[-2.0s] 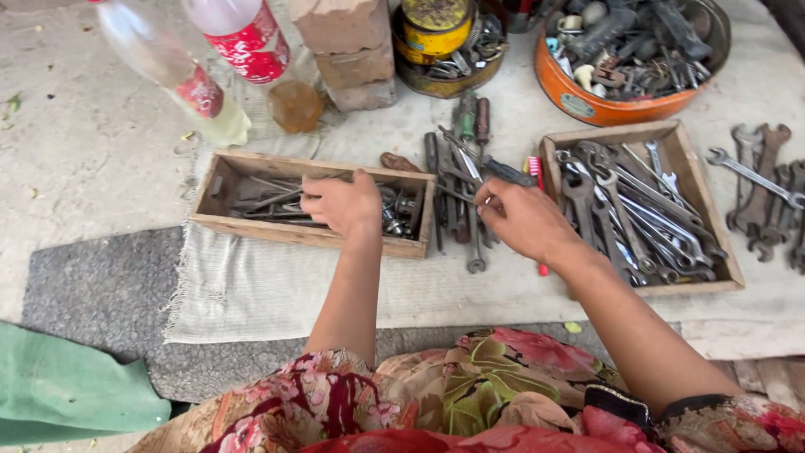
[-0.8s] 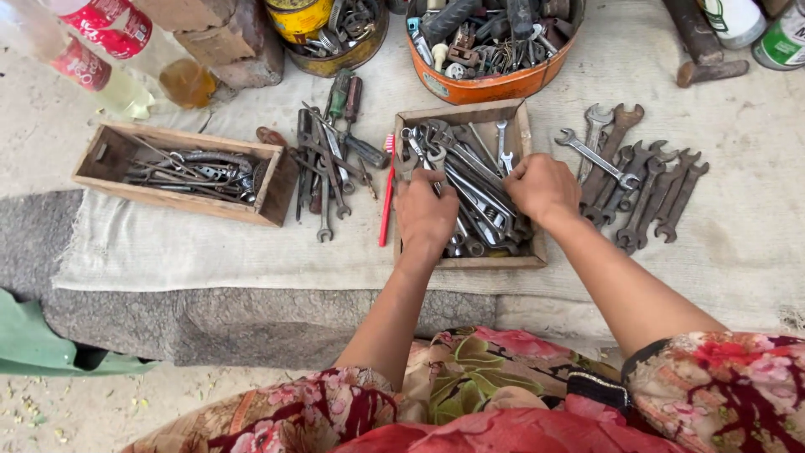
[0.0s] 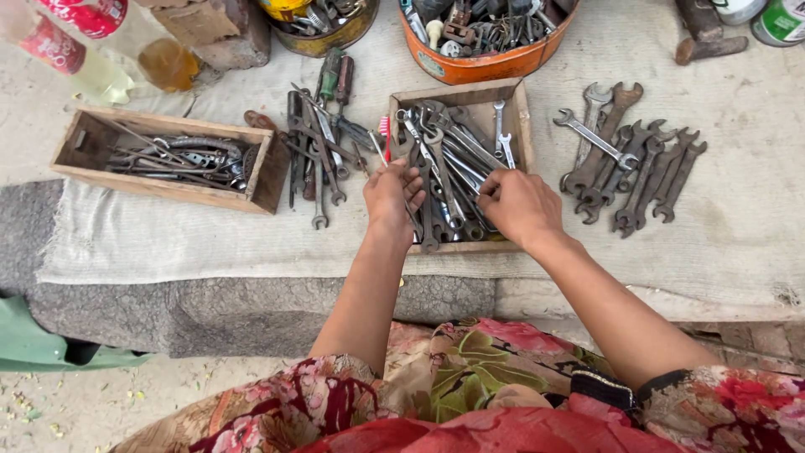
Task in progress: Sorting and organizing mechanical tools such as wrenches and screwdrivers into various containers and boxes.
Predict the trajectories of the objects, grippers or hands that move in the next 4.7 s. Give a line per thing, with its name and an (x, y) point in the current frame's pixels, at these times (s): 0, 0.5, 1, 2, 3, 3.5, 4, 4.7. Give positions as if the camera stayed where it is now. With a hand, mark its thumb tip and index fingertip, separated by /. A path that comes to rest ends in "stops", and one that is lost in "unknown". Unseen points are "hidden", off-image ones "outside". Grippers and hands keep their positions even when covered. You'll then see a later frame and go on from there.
thin metal rod: (391, 177) (386, 162) (404, 175) (404, 174) (422, 154) (415, 146) (413, 130) (405, 132)
long chrome offset ring wrench: hidden hidden hidden hidden (456, 150) (468, 150) (483, 97) (467, 123)
long dark ring wrench: hidden hidden hidden hidden hidden hidden (500, 109) (527, 129)
left hand: (397, 165)/(402, 162) (400, 179)/(400, 187) (413, 191)/(409, 195) (416, 187)/(412, 193) (432, 166)/(425, 171) (426, 159)/(421, 163) (439, 146)/(417, 148) (429, 150)/(409, 152)
right hand: (482, 201)/(484, 194) (485, 196)/(496, 179) (500, 192)/(514, 180) (478, 184)/(467, 174) (472, 179)/(487, 151) (478, 166)/(483, 152) (502, 133)/(508, 125) (450, 146)/(449, 144)

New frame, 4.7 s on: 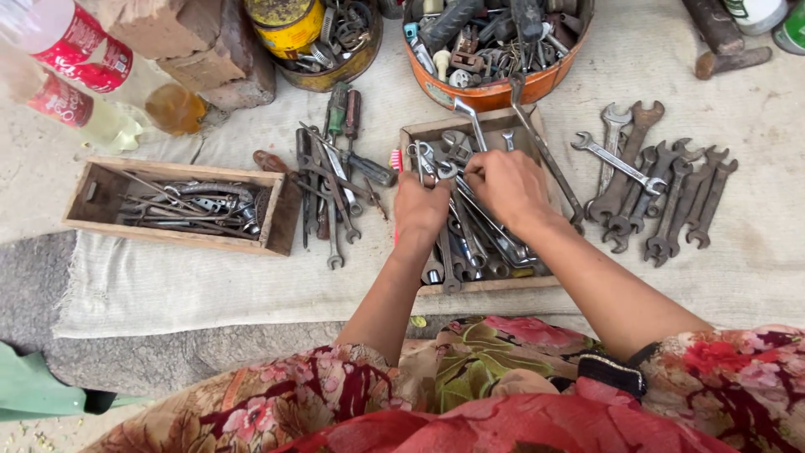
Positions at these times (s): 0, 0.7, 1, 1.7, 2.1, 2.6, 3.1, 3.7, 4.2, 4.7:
thin metal rod: (419, 164) (423, 166) (416, 171) (201, 196) (156, 199) (182, 211) stops
long chrome offset ring wrench: (484, 157) (481, 174) stops
left hand: (445, 182)/(424, 183) (442, 181)/(428, 183) (439, 183)/(428, 188) (232, 192)/(221, 194) (205, 185)/(168, 196) (308, 183)/(322, 189) (351, 214)/(325, 203) (349, 218)/(325, 204) (298, 176)/(328, 188) (231, 192)/(243, 191)
right hand: (467, 179)/(466, 176) (486, 179)/(478, 163) (470, 190)/(472, 164) (269, 192)/(271, 177) (259, 162)/(265, 157) (383, 213)/(388, 190) (362, 207)/(364, 189) (355, 219)/(367, 205) (329, 187)/(337, 174) (294, 178)/(295, 172)

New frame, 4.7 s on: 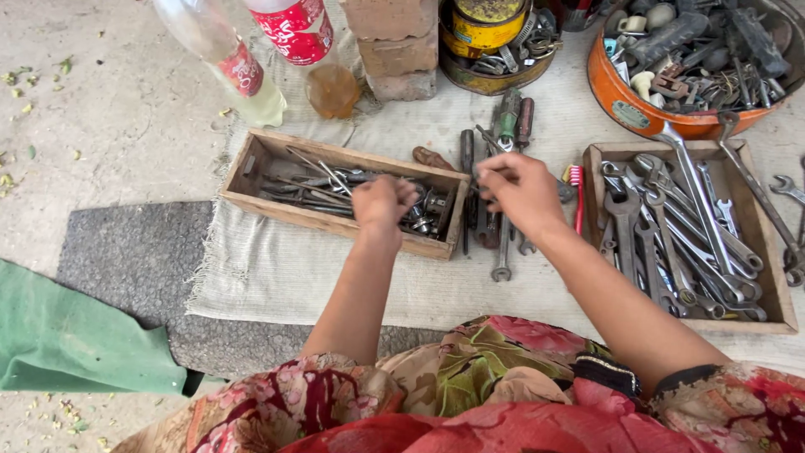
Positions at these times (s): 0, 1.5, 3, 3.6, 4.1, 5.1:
long chrome offset ring wrench: (702, 205) (702, 205) (722, 196) (704, 212) (703, 220) (703, 220)
long dark ring wrench: (761, 196) (761, 196) (762, 174) (673, 182) (711, 209) (711, 209)
bunch of small wrenches: (506, 224) (519, 232) (552, 231) stops
left hand: (391, 178)/(399, 179) (506, 205)/(506, 217) (728, 213)/(673, 181) (739, 237)/(680, 216) (657, 214)/(625, 200) (594, 245)/(580, 256)
right hand: (483, 175)/(477, 169) (521, 202)/(525, 206) (793, 229)/(793, 215) (710, 235)/(707, 217) (734, 244)/(716, 226) (620, 259)/(630, 257)

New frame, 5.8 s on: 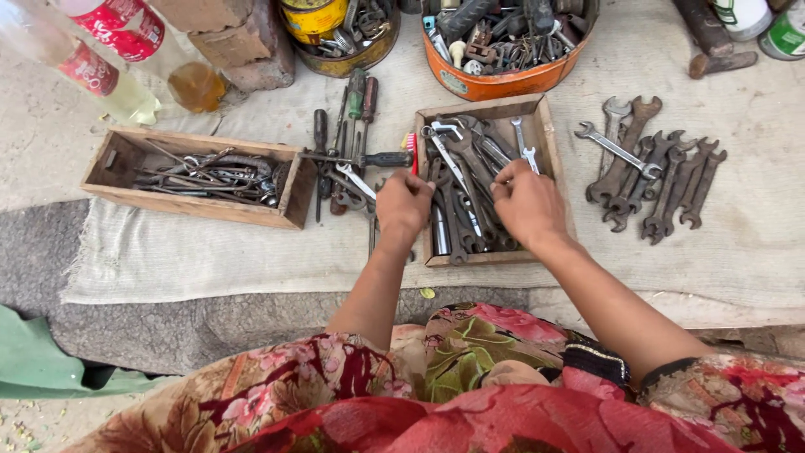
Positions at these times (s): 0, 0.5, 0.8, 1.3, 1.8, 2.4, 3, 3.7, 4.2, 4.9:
shiny open-end wrench: (618, 151) (618, 151) (618, 151) (618, 151) (618, 151) (618, 151) (602, 138) (601, 157) (614, 154) (503, 153)
large rusty wrench: (625, 150) (625, 150) (625, 150) (625, 150) (625, 150) (625, 150) (625, 150) (627, 137) (630, 130) (496, 153)
large grey open-end wrench: (610, 141) (610, 141) (610, 141) (610, 141) (610, 141) (610, 141) (610, 141) (608, 141) (629, 121) (629, 121)
left hand: (429, 183)/(420, 188) (434, 183)/(418, 185) (432, 189)/(430, 197) (443, 193)/(450, 193) (362, 162)/(367, 153) (272, 147)/(296, 133) (522, 165)/(537, 169) (589, 183)/(580, 180) (485, 145)/(454, 109) (479, 166)/(429, 133)
right hand: (498, 187)/(503, 183) (467, 188)/(465, 183) (439, 202)/(449, 193) (454, 202)/(466, 193) (439, 202)/(453, 190) (420, 203)/(425, 196) (605, 155)/(626, 134) (594, 161)/(625, 167) (606, 161)/(625, 174) (512, 162)/(512, 155)

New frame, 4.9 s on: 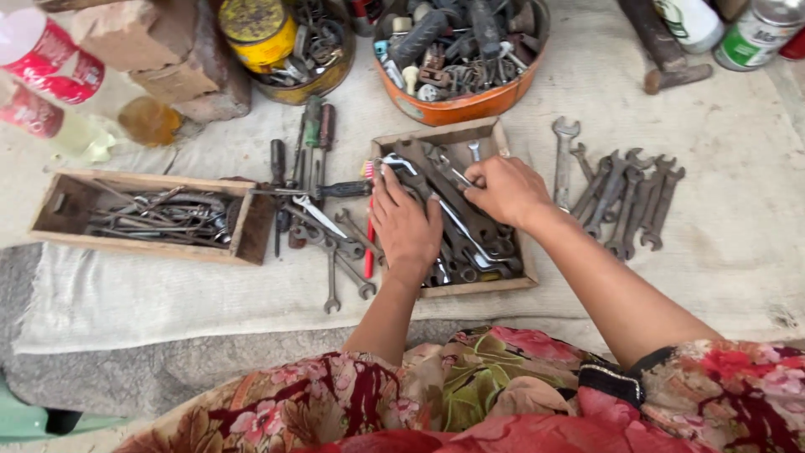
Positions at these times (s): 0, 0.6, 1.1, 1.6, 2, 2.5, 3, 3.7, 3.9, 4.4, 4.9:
large grey open-end wrench: (562, 167) (562, 167) (559, 167) (429, 183) (442, 185) stops
bunch of dark wrenches: (626, 199) (626, 199) (626, 199) (626, 199) (614, 199) (610, 206) (614, 209) (533, 174) (481, 176) (481, 185) (485, 185)
left hand: (435, 198)/(382, 167) (477, 206)/(447, 163) (480, 213)/(451, 177) (445, 186)/(428, 161) (477, 201)/(451, 162) (603, 196)/(567, 189) (608, 221)/(583, 206) (544, 167)/(516, 160) (495, 178)/(463, 170) (487, 195)/(464, 173) (482, 197)/(463, 169)
right hand: (469, 194)/(469, 185) (531, 165)/(527, 153) (545, 191)/(571, 186) (456, 208)/(455, 194) (603, 195)/(641, 183) (617, 217)/(638, 233) (612, 224)/(621, 225) (554, 172)/(544, 173) (504, 181)/(495, 178) (498, 208)/(504, 196) (504, 216)/(525, 197)

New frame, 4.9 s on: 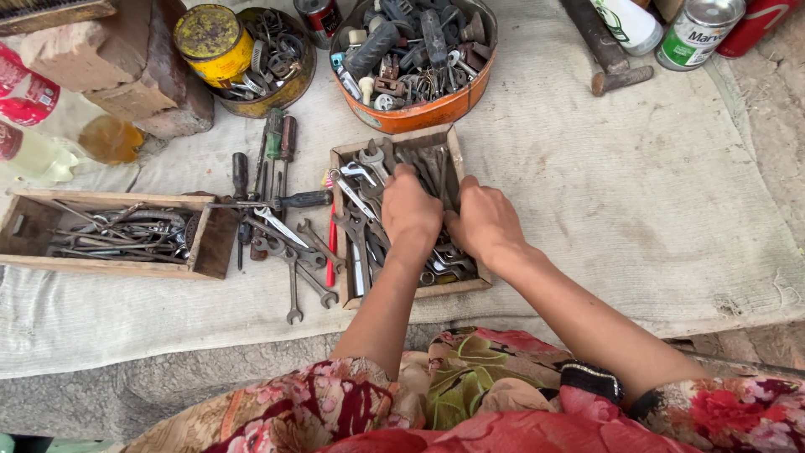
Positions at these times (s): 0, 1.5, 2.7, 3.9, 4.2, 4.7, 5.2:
bunch of small wrenches: (293, 254) (304, 249) (403, 205) (398, 212) stops
black-handled screwdriver: (296, 200) (296, 200) (296, 200) (274, 208) (308, 208) (397, 86) (376, 61)
left hand: (429, 200)/(410, 175) (314, 267)/(318, 264) (398, 197)/(400, 203) (278, 217)/(263, 209) (297, 203)/(279, 192) (293, 178)/(273, 168) (285, 175)/(281, 166)
right hand: (449, 218)/(469, 198) (308, 266)/(319, 229) (408, 210)/(419, 219) (295, 229)/(296, 192) (316, 222)/(317, 202) (377, 92)/(401, 101) (363, 93)/(379, 51)

